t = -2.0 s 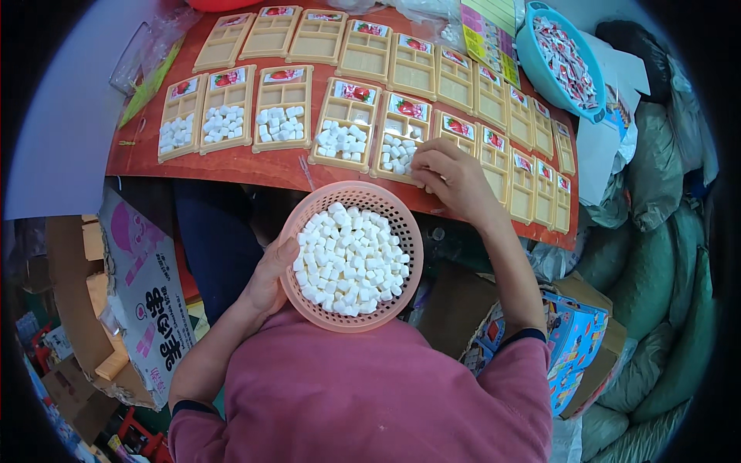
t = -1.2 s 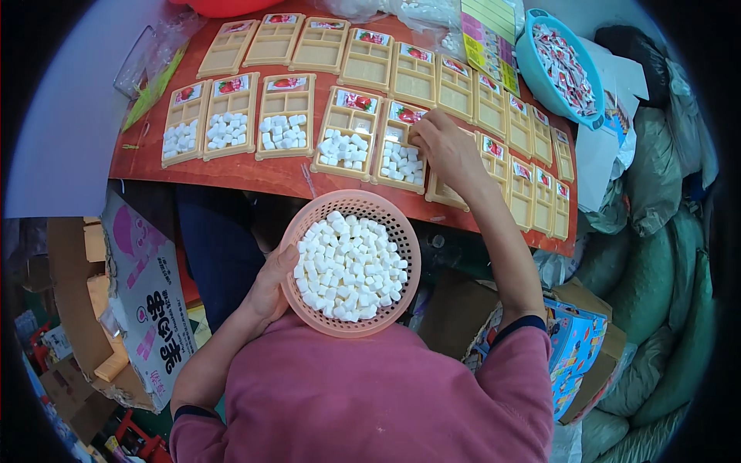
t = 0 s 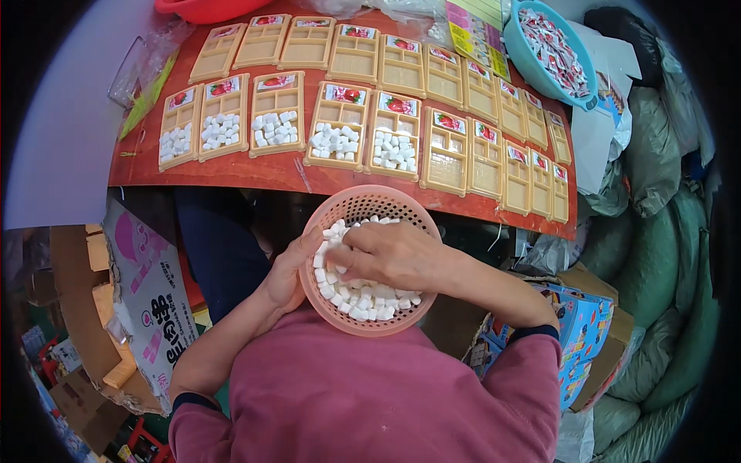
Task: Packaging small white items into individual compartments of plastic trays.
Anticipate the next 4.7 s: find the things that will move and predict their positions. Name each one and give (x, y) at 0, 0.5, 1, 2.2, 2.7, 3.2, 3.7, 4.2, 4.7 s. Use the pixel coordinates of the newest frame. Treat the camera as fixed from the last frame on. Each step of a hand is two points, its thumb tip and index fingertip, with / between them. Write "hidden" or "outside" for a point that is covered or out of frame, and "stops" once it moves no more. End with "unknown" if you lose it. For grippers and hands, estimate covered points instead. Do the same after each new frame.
pink perforated plastic basket: (370, 260) (390, 247) (380, 249) (396, 249) (398, 253) (414, 244) (412, 249) (411, 253) (411, 255)
handful of white marshmallows: (343, 262) (382, 237) hidden (444, 165) stops
handful of white marshmallows: hidden hidden hidden hidden (374, 247) (481, 174) (476, 168) (477, 165) (486, 167)
left hand: (311, 231)/(340, 223) (336, 215)/(364, 211) (321, 221)/(351, 215) (354, 216)/(377, 206) (346, 217)/(371, 213) (364, 205)/(386, 204) unknown
right hand: (352, 284)/(339, 255) (380, 252)/(378, 236) (424, 168)/(427, 153) (385, 260)/(377, 204) (384, 269)/(369, 245) (467, 184)/(465, 167) (475, 171)/(476, 155) (485, 175)/(485, 168) (497, 169)/(498, 160)

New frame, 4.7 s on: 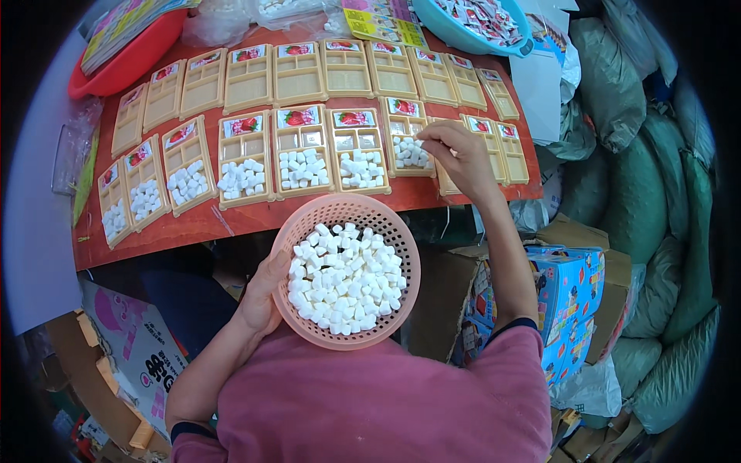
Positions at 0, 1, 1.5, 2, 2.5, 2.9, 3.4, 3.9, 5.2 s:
pink perforated plastic basket: (345, 271) (358, 256) (355, 259) (362, 246) (361, 255) (376, 248) (383, 244) (374, 247) (390, 253)
handful of white marshmallows: hidden hidden hidden hidden hidden (354, 241) (402, 211) (449, 164) (453, 163)
left hand: (281, 254)/(312, 239) (297, 241)/(322, 223) (298, 246)/(317, 225) (311, 228)/(333, 208) (301, 229)/(327, 221) (317, 222)/(344, 216) (328, 216)/(350, 210) (318, 221)/(341, 216) (355, 233)/(366, 207)
right hand: (423, 150)/(422, 140) (387, 217)/(382, 208) (425, 156)/(423, 146) (353, 271)/(339, 211) (348, 265)/(328, 241) (358, 250)/(347, 231) (387, 220)/(383, 211) (441, 168)/(445, 157) (380, 256)/(370, 219)

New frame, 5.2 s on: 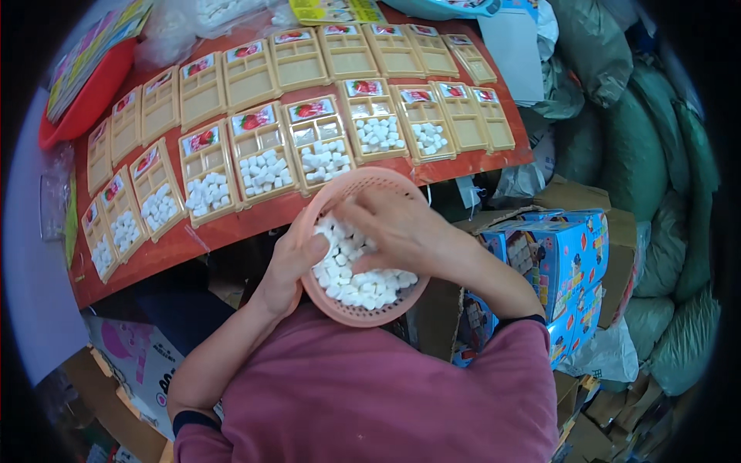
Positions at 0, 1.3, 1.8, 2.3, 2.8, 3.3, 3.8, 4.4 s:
pink perforated plastic basket: (366, 247) (363, 245) (362, 246) (364, 249) (365, 252) (362, 236) (362, 242) (370, 232)
right hand: (360, 249)/(343, 212) (447, 139)/(446, 130) (445, 139)/(445, 133) (452, 145)/(452, 140) (440, 135)/(436, 124) (364, 256)/(359, 195) (347, 268)/(337, 242) (357, 237)/(342, 214)

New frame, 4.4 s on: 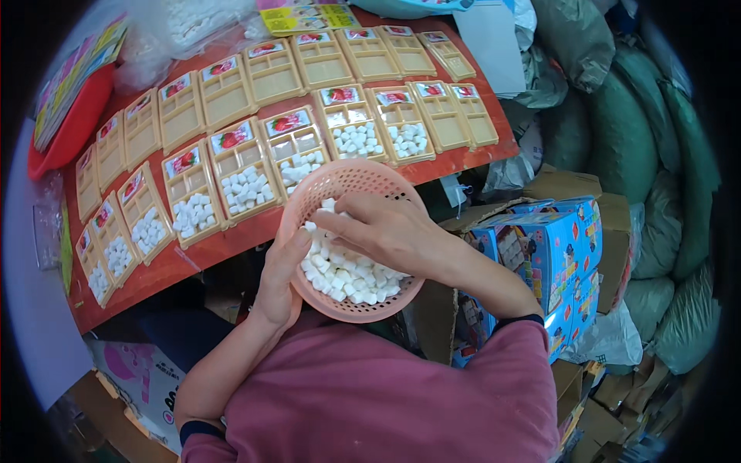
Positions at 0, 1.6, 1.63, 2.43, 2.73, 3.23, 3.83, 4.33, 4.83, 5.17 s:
pink perforated plastic basket: (354, 241) (359, 241) (359, 241) (360, 245) (359, 243) (359, 238) (363, 229) (355, 232) (357, 225) (358, 210)
handful of white marshmallows: (324, 220) (441, 126) (441, 126) (444, 124) stops
left hand: (294, 231)/(318, 212) (300, 229)/(324, 216) (300, 229)/(324, 216) (302, 234)/(323, 217) (299, 233)/(323, 216) (301, 227)/(324, 212) (304, 218)/(324, 202) (295, 221)/(319, 206) (304, 213)/(325, 195) (314, 212)/(320, 177)
right hand: (343, 247)/(326, 225) (442, 107)/(446, 105) (443, 107)/(445, 105) (451, 127)/(450, 123) (459, 122)/(457, 117) (399, 215)/(394, 196) (387, 216)/(373, 201) (460, 124)/(459, 112) (424, 170)/(416, 163) (349, 245)/(336, 188)

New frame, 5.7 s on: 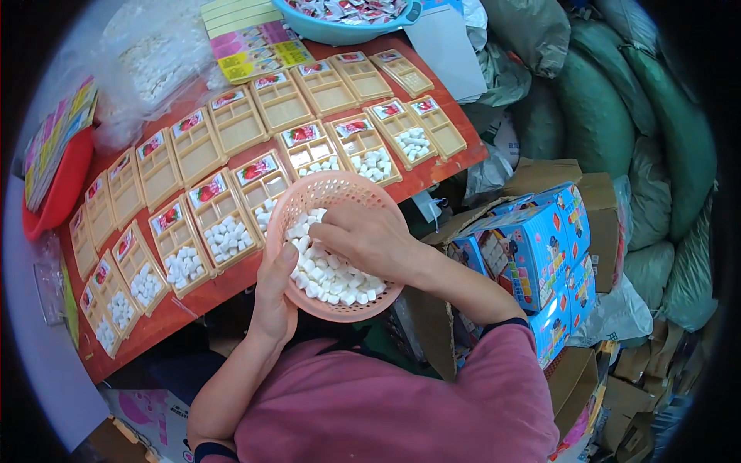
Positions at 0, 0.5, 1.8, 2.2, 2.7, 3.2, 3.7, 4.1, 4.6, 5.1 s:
pink perforated plastic basket: (337, 245) (341, 244) (336, 262) (281, 255) (188, 288) (126, 327) (121, 366) (124, 365) (128, 359) (132, 359)
handful of white marshmallows: hidden (450, 112) (440, 139) (440, 139) (440, 139) hidden hidden hidden hidden hidden
handful of white marshmallows: hidden hidden hidden hidden hidden (82, 283) (82, 265) (82, 256) stops
left hand: (280, 245)/(298, 221) (282, 244)/(302, 224) (274, 263)/(297, 242) (237, 266)/(249, 228) (150, 306)/(164, 271) (111, 357)/(116, 325) (117, 398)/(117, 366) (121, 398)/(122, 366) (123, 392)/(124, 361) (121, 389)/(124, 359)
right hand: (327, 247)/(319, 230) (445, 112)/(449, 110) (460, 132)/(459, 127) (316, 271)/(291, 216) (204, 323)/(180, 305) (77, 282)/(84, 273) (83, 257)/(80, 251) (80, 244)/(78, 239) (84, 234)/(81, 231) (84, 288)/(82, 285)

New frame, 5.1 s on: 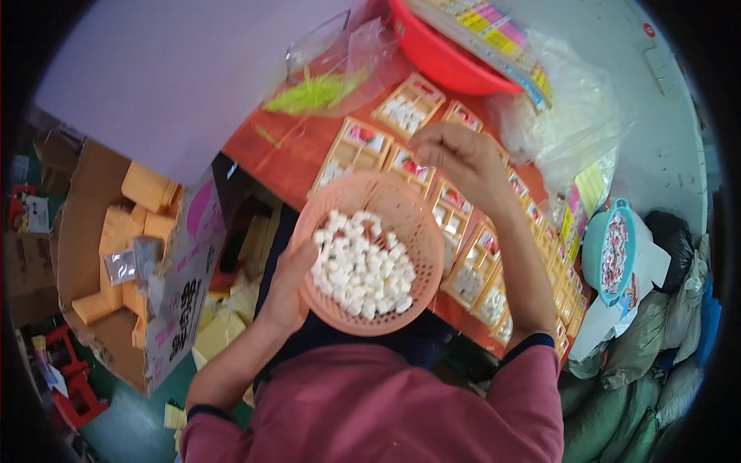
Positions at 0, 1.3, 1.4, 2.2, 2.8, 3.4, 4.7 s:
pink perforated plastic basket: (367, 253) hidden hidden (395, 274) (389, 273) (414, 292) (426, 278)
handful of white marshmallows: hidden (441, 134) (440, 134) (456, 136) stops
right hand: (423, 160)/(417, 148) (437, 132)/(442, 124) (437, 133)/(442, 124) (463, 110)/(460, 105) (460, 174)/(461, 163) (376, 328)/(374, 293) (485, 172)/(484, 161)

